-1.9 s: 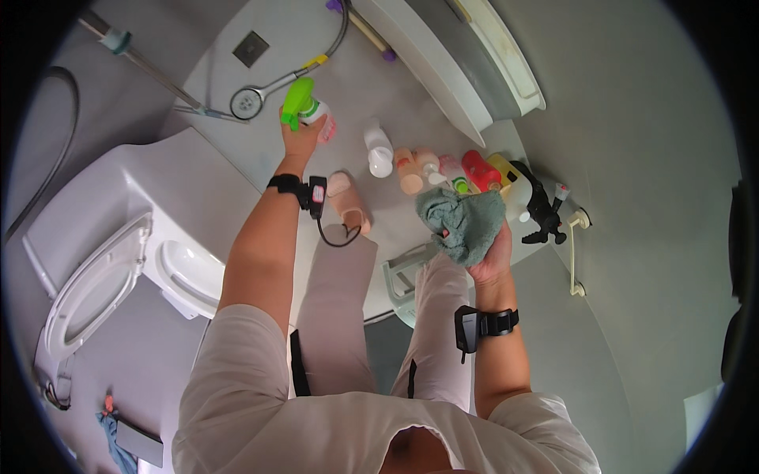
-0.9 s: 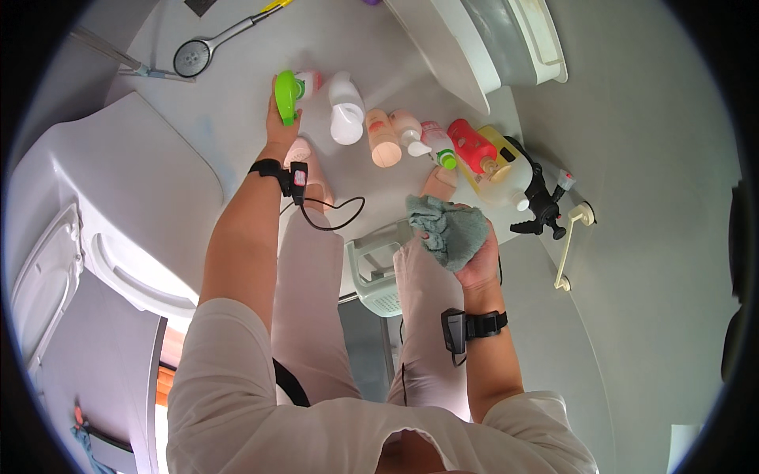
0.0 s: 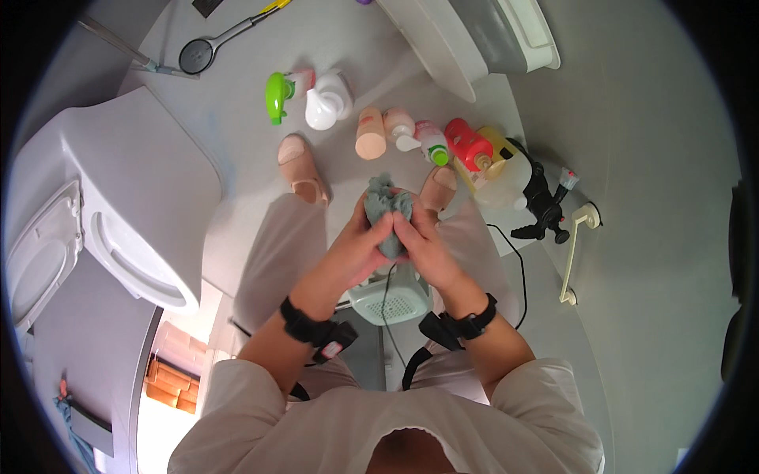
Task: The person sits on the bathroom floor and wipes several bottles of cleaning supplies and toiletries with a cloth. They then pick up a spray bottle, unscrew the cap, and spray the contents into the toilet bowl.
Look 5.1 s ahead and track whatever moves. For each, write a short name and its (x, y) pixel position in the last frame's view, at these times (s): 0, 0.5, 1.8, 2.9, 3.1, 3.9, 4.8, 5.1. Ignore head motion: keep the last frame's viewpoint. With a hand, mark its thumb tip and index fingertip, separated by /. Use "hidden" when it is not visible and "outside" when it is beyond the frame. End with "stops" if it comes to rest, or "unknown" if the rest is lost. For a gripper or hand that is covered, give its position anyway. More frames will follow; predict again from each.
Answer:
gray-green cloth: (388, 211) (314, 174) (397, 293) (376, 324) (377, 281) (353, 135) (355, 189) (356, 217)
white and pink refill bottle: (432, 140) (432, 140) (472, 267) (447, 295) (440, 256) (450, 184) (393, 284) (353, 298)
green screw cap: (440, 156) (437, 152) (479, 441) (443, 464) (439, 428) (471, 224) (396, 375) (354, 395)
left hand: (384, 218)/(383, 191) (313, 188)/(314, 151) (367, 303)/(411, 281) (347, 334)/(385, 320) (354, 288)/(380, 276) (370, 154)/(349, 139) (410, 341)/(389, 338) (377, 351)/(353, 339)
right hand: (409, 207)/(400, 196) (431, 162)/(445, 151) (466, 457)/(485, 446) outside/(463, 445) (397, 444)/(458, 410) (456, 215)/(479, 224) (378, 375)/(403, 373) (361, 388)/(354, 397)

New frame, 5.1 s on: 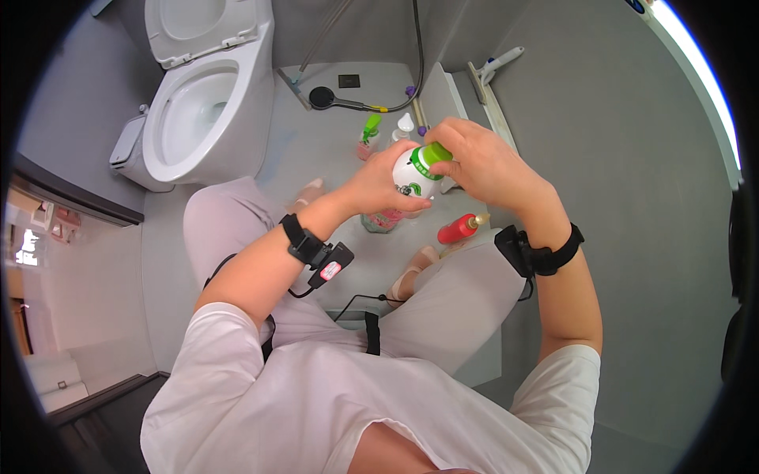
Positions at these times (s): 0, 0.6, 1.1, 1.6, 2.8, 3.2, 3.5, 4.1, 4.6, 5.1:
white and pink refill bottle: (410, 179) (370, 170) (364, 170) (366, 173) (359, 187) (360, 186) (358, 181) (362, 190) (361, 184) (361, 183)
green screw cap: (438, 153) (381, 153) (384, 141) (400, 145) (381, 161) (380, 161) (386, 152) hidden hidden hidden
small foil seal: hidden hidden (375, 158) (380, 157) (366, 176) (366, 176) (366, 166) (369, 175) (366, 165) (365, 165)
left hand: (428, 208)/(428, 157) (390, 189)/(375, 154) (382, 191)/(365, 154) (379, 196)/(365, 154) (372, 206)/(358, 168) (373, 205)/(358, 167) (372, 199)/(356, 162) (374, 211)/(366, 169) (374, 205)/(364, 163) (375, 206)/(366, 162)
right hand: (436, 168)/(440, 148) (386, 161)/(381, 152) (387, 152)/(380, 137) (377, 159)/(377, 151) (364, 173)/(373, 167) (367, 170)/(375, 167) (369, 162)/(365, 153) (380, 183)/(375, 173) (378, 174)/(371, 162) (377, 175)/(370, 164)

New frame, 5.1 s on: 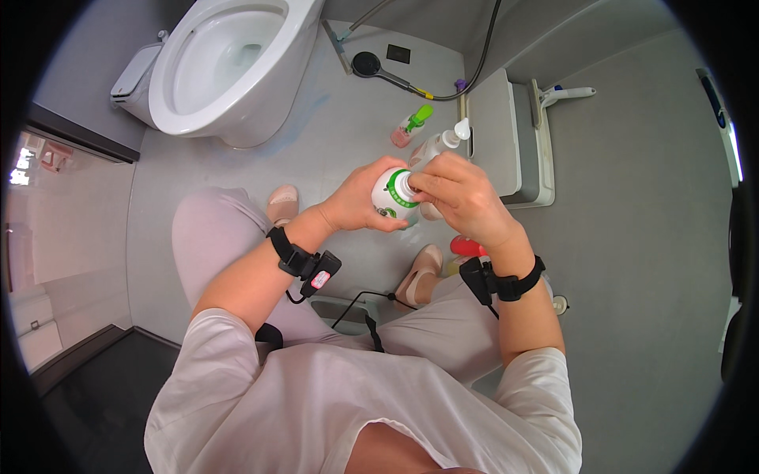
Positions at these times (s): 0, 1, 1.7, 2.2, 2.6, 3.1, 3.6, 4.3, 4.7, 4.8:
white and pink refill bottle: (395, 193) (397, 182) (396, 182) (385, 168) (385, 170) (385, 173) (385, 173) (390, 184) (394, 193) (392, 191)
green screw cap: hidden (451, 191) (436, 177) (426, 182) (425, 184) (423, 188) (422, 191) hidden hidden hidden
small foil seal: (410, 184) (420, 173) (416, 173) (413, 155) (412, 159) (408, 166) (406, 173) (411, 170) (415, 162) (416, 160)
left hand: (404, 225)/(408, 170) (410, 211)/(401, 156) (406, 202)/(395, 158) (401, 186)/(377, 146) (401, 191)/(378, 146) (399, 194)/(379, 150) (400, 192)/(378, 151) (402, 210)/(390, 161) (404, 220)/(400, 169) (404, 219)/(399, 169)
right hand: (421, 198)/(417, 186) (419, 185)/(427, 180) (419, 172)/(429, 174) (420, 152)/(415, 152) (411, 166)/(414, 150) (410, 168)/(416, 164) (404, 179)/(414, 177) (424, 188)/(414, 169) (412, 183)/(408, 181) (410, 180)/(408, 175)

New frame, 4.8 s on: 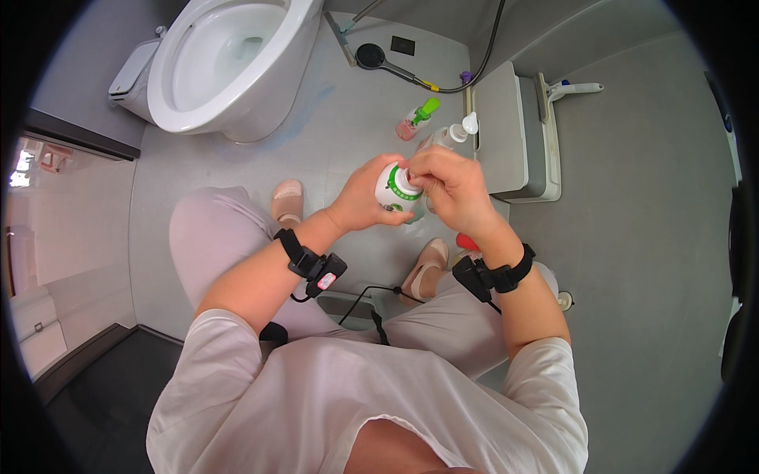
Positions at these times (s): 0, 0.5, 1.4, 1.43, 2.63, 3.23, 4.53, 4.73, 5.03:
white and pink spray bottle body: (407, 128) (407, 128) (407, 128) (407, 128) (421, 179) (431, 163) (406, 191) (403, 180) (409, 168)
green trigger spray head with tube: (427, 109) (427, 109) (427, 109) (427, 109) (475, 143) (489, 128) (435, 88) (423, 89) (439, 84)
white and pink refill bottle: (397, 190) (381, 182) (343, 174) stops
small foil seal: (422, 157) (425, 149) (371, 160) (371, 160) hidden hidden hidden hidden hidden
left hand: (409, 218)/(404, 166) (389, 205)/(380, 162) (354, 189)/(338, 163) (353, 189)/(337, 164) (427, 199)/(414, 142) (438, 182)/(413, 135) (428, 131)/(445, 99) (435, 136)/(419, 95) (428, 117)/(394, 33)
right hand: (417, 179)/(414, 175) (421, 154)/(421, 155) (410, 137)/(426, 146) (415, 124)/(435, 134) (470, 168)/(478, 142) (432, 153)/(469, 148) (393, 225)/(417, 173) (393, 211)/(417, 167) (404, 200)/(427, 153)

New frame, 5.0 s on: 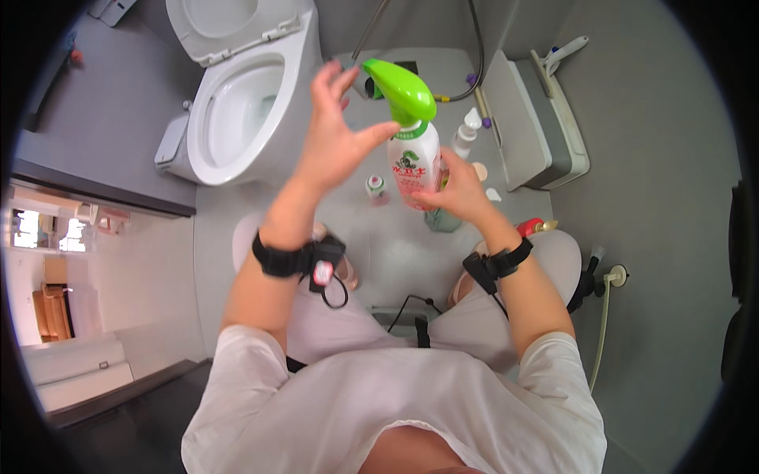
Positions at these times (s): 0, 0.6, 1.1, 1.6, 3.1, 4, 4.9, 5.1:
white and pink spray bottle body: (416, 169) (419, 163) (410, 168) (411, 172) (435, 175) (441, 160) (416, 163) (420, 174)
green trigger spray head with tube: (402, 90) (393, 93) (382, 103) (375, 112) (289, 123) (256, 114) (319, 92) (287, 91)
green screw cap: (444, 178) (442, 176) (429, 181) (428, 188) hidden hidden (433, 182) (435, 187)
left hand: (392, 118)/(345, 66) (400, 123)/(394, 100) (399, 129)/(391, 108) (395, 134)/(392, 116) (319, 149)/(317, 105) (273, 129)/(281, 86) (348, 106)/(345, 89) (309, 93)/(308, 75)
right hand: (414, 196)/(426, 152) (414, 185)/(431, 142) (400, 192)/(420, 153) (403, 196)/(421, 159) (419, 190)/(440, 155) (419, 175)/(445, 142) (408, 189)/(425, 153) (411, 195)/(424, 166)

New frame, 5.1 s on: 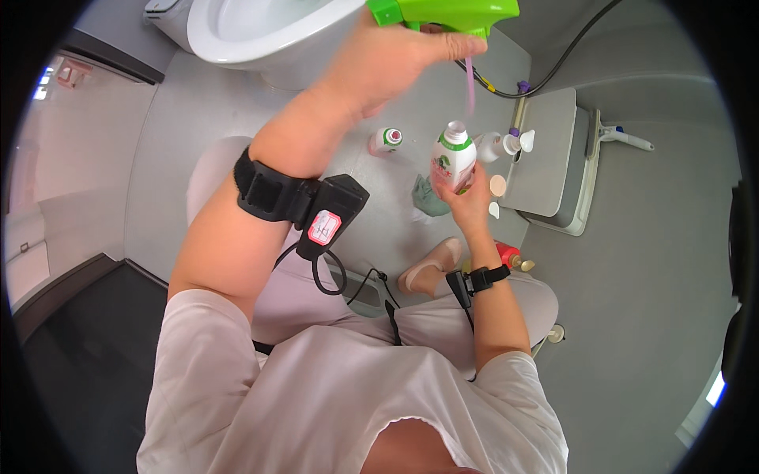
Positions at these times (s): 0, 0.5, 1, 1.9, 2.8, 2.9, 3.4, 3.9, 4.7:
white and pink spray bottle body: (454, 162) (435, 166) (432, 163) stops
green trigger spray head with tube: (448, 12) outside outside (334, 91) (335, 89) stops
left hand: (480, 42)/(483, 16) outside (401, 2)/outside (352, 95)/(347, 90) (355, 95)/(351, 89) (356, 96)/(353, 89) stops
right hand: (438, 182)/(464, 158) (429, 188)/(447, 165) (434, 185)/(450, 162) (440, 183)/(452, 157) stops

